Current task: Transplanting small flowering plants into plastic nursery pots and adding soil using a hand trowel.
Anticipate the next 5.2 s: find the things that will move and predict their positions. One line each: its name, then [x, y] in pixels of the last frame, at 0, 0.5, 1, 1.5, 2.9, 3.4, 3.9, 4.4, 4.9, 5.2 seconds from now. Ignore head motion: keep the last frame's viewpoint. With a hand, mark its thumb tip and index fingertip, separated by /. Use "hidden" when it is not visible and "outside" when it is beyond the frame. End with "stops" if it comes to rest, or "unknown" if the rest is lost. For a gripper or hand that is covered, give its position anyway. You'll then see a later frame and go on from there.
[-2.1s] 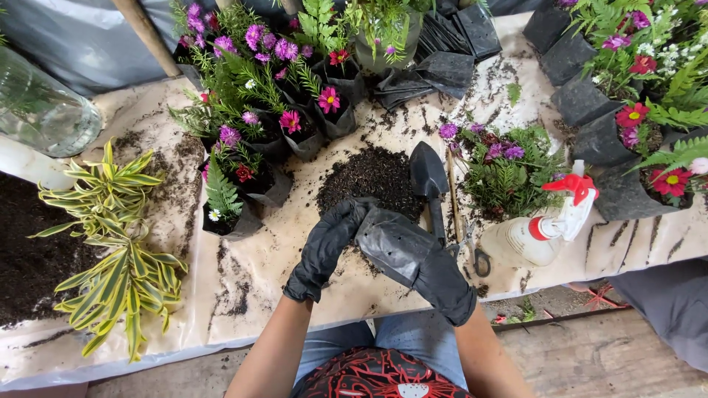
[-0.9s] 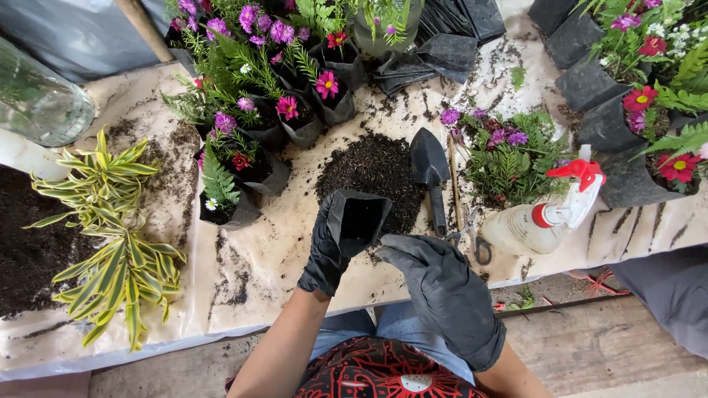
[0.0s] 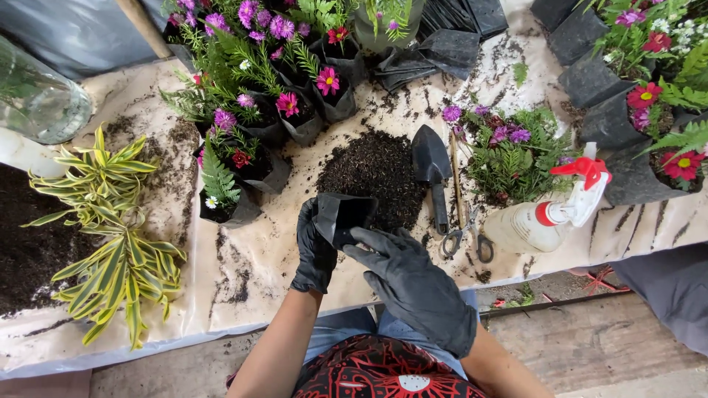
black plastic nursery bag: [343, 220] [354, 222] [348, 231] [353, 242] [350, 248] [334, 247] [334, 240] [319, 242] [336, 233] [341, 224]
black hand trowel: [435, 175] [435, 175] [435, 175] [435, 175] [433, 175] [435, 153] [440, 239] [410, 256] [420, 224] [428, 227]
left hand: [337, 213]/[329, 199] [347, 221]/[344, 208] [342, 225]/[354, 210] [354, 231]/[336, 214] [335, 238]/[347, 224] [320, 233]/[336, 226] [305, 231]/[320, 223] [299, 233]/[312, 225] [310, 225]/[320, 218] [318, 220]/[325, 213]
right hand: [358, 276]/[343, 248] [373, 247]/[380, 221] [384, 262]/[380, 230] [374, 266]/[360, 254] [427, 227]/[439, 196] [433, 180]/[448, 161] [507, 233]/[494, 236] [456, 239]/[439, 245] [462, 222]/[444, 225] [481, 230]/[462, 228]

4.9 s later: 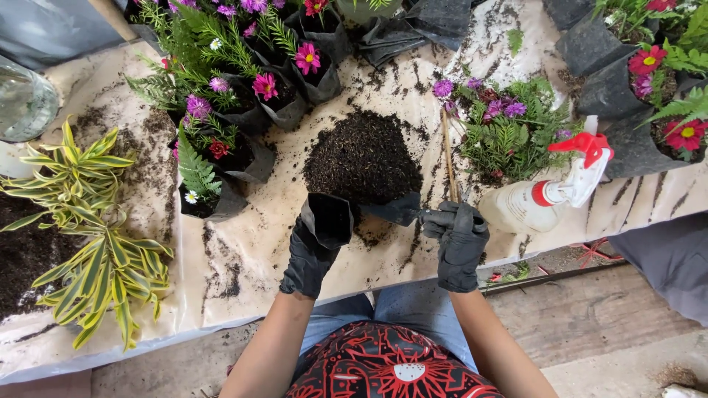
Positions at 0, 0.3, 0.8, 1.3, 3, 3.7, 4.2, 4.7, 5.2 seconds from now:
black plastic nursery bag: [329, 220] [333, 210] [335, 207] [330, 207] [328, 213] [336, 227] [356, 227] [373, 222] [375, 211]
black hand trowel: [414, 211] [423, 215] [432, 216] [412, 206] [385, 223] [435, 154] [419, 158] stops
thin wooden stick: [449, 157] [449, 157] [449, 157] [449, 157] [449, 157] [449, 157] [449, 157] [449, 157] [442, 135]
left hand: [301, 214]/[311, 206] [309, 209]/[317, 200] [320, 204]/[323, 197] [319, 207]/[317, 198] [337, 214]/[317, 197] [343, 230]/[317, 209] [368, 232]/[339, 207] [375, 252]/[342, 219] [375, 239]/[347, 207]
right hand: [458, 206]/[440, 210] [478, 214]/[459, 212] [503, 213]/[487, 211] [472, 226]/[461, 211] [421, 247]/[421, 234] [452, 179]/[450, 167] [373, 227]/[380, 191] [434, 182]/[436, 175] [454, 153]/[463, 146]

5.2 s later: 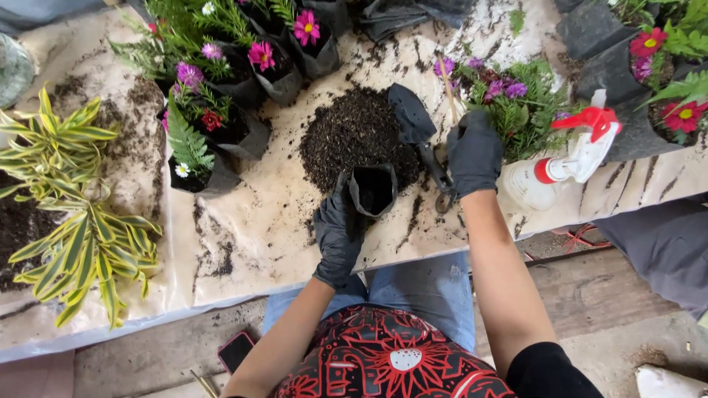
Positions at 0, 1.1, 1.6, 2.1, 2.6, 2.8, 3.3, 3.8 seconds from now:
black plastic nursery bag: [373, 190] [367, 200] [371, 198] [369, 209] [368, 208] [370, 206] [375, 200] [364, 202]
thin wooden stick: [452, 102] [394, 265] [407, 323] [411, 301] [419, 266] [410, 250] [412, 231] [397, 267]
left hand: [371, 219]/[343, 186] [352, 206]/[353, 182] [364, 221]/[363, 210] [362, 223]/[357, 206] [368, 190]/[353, 163] [377, 174]/[369, 158] [376, 169]/[364, 147] [362, 224]/[361, 200]
right hand: [455, 132]/[463, 125] [376, 180]/[374, 178] [394, 197]/[388, 197] [372, 200]/[376, 191] [373, 190]/[379, 184] [370, 190]/[374, 182] [380, 181]/[380, 170] [375, 185]/[375, 190]

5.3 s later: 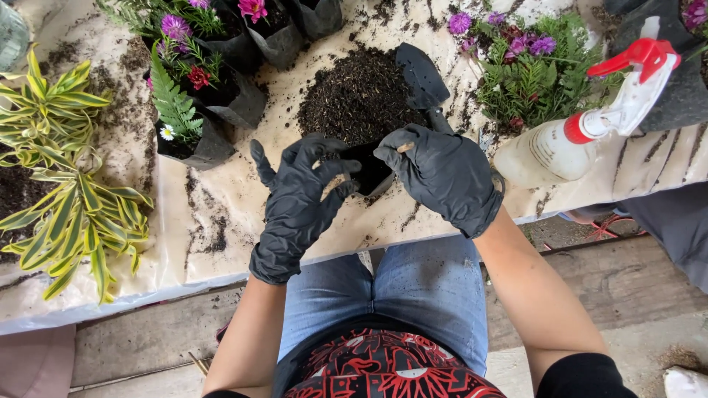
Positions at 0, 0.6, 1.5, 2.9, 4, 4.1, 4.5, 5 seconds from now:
black plastic nursery bag: [367, 170] [350, 178] [369, 168] stops
black hand trowel: [429, 99] [429, 99] [429, 99] [426, 79] [461, 173] [458, 174] [454, 159] [446, 150]
thin wooden stick: [400, 149] [382, 159] [487, 106] [477, 64] stops
left hand: [359, 186]/[366, 166] [335, 182]/[328, 163] [352, 192]/[337, 161] [356, 191]/[344, 163] [365, 201]/[341, 164] [362, 201]/[339, 167] stops
right hand: [376, 156]/[387, 156] [364, 163]/[365, 155] [471, 100]/[476, 88] [424, 117]/[437, 96] [458, 189]/[477, 176] [460, 188]/[476, 178] [469, 169]/[469, 169] [467, 167]/[466, 168]

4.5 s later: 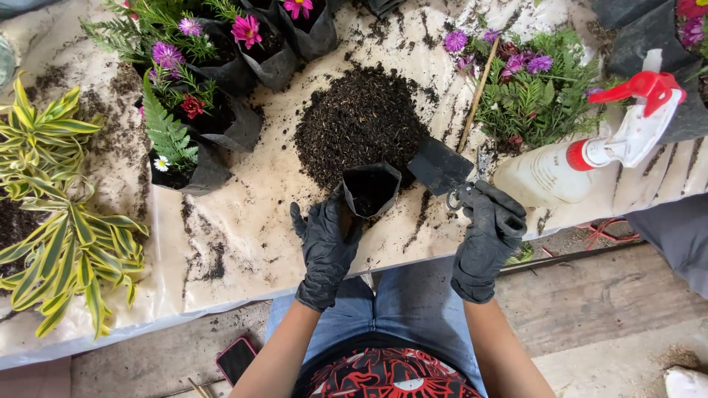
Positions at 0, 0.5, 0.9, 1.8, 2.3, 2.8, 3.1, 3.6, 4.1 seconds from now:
black hand trowel: [455, 182] [446, 173] [467, 181] [436, 190] [463, 221] [444, 192] [441, 188] [436, 177] [471, 200]
left hand: [364, 223]/[338, 193] [365, 225]/[338, 193] [365, 218]/[327, 187] [355, 220]/[366, 211] [316, 175]/[278, 142] [343, 196]/[347, 179] [338, 210]/[346, 193] [346, 209]/[352, 197] [344, 215]/[349, 208]
right hand: [470, 193]/[470, 193] [468, 191]/[467, 191] [505, 197]/[509, 199] [467, 178]/[476, 191] [490, 233]/[499, 231] [465, 209]/[464, 207] [466, 207]/[464, 203] [468, 203]/[456, 200] [523, 226]/[525, 222]

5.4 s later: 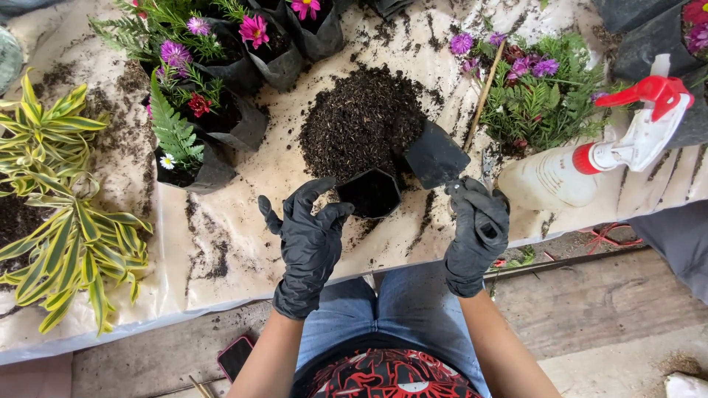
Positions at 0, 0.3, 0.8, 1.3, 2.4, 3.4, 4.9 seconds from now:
black plastic nursery bag: [371, 193] [370, 196] [372, 193] [371, 194] [369, 194] [372, 188] [356, 202]
black hand trowel: [448, 174] [444, 163] [470, 188] [440, 210] [444, 188] [470, 198] [430, 190]
left hand: [352, 211]/[336, 183] [356, 210]/[342, 183] [345, 207]/[350, 200] [352, 211]/[362, 208] [369, 213]/[340, 184] [346, 208]/[346, 197] [363, 230]/[324, 193]
right hand: [449, 194]/[460, 194] [461, 185]/[458, 184] [521, 212]/[521, 209] [460, 216]/[469, 214] [462, 211]/[466, 208] [524, 224]/[526, 217] [465, 208]/[468, 204]

